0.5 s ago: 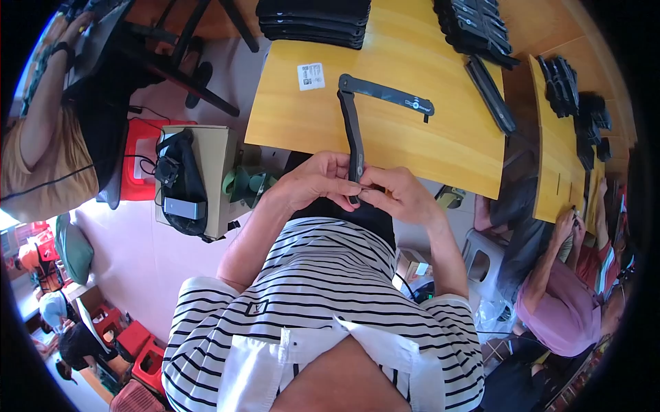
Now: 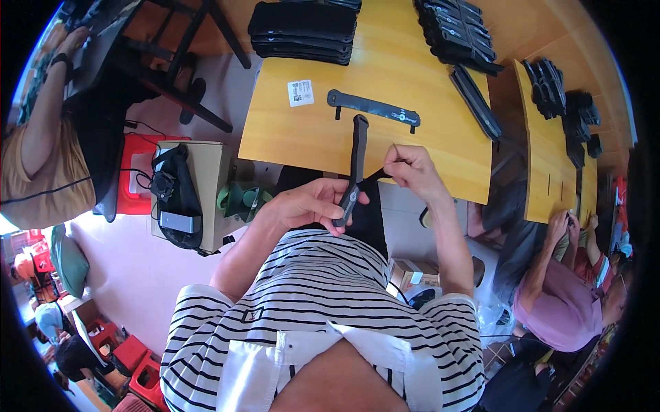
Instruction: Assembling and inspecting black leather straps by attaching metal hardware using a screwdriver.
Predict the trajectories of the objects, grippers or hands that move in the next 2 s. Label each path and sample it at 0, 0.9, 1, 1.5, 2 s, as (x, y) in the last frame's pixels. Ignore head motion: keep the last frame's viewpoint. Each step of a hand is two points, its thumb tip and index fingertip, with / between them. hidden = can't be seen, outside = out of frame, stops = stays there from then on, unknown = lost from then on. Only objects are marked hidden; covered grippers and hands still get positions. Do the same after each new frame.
black leather sleeve strap with logo: (357, 167) (399, 159) (408, 157) (380, 188) (288, 121)
thin black strap with metal end: (374, 176) (415, 145) (426, 134) (453, 63) (480, 104)
yellow-handled screwdriver: (390, 180) (424, 150) (438, 139) (481, 79) (526, 125)
left hand: (343, 210)/(360, 196) (390, 170)/(403, 185) (392, 172)/(405, 188) (355, 221)/(369, 232) (283, 140)/(289, 138)
right hand: (384, 172)/(388, 177) (432, 120)/(429, 126) (445, 107)/(444, 113) (492, 51)/(492, 56) (532, 92)/(527, 89)

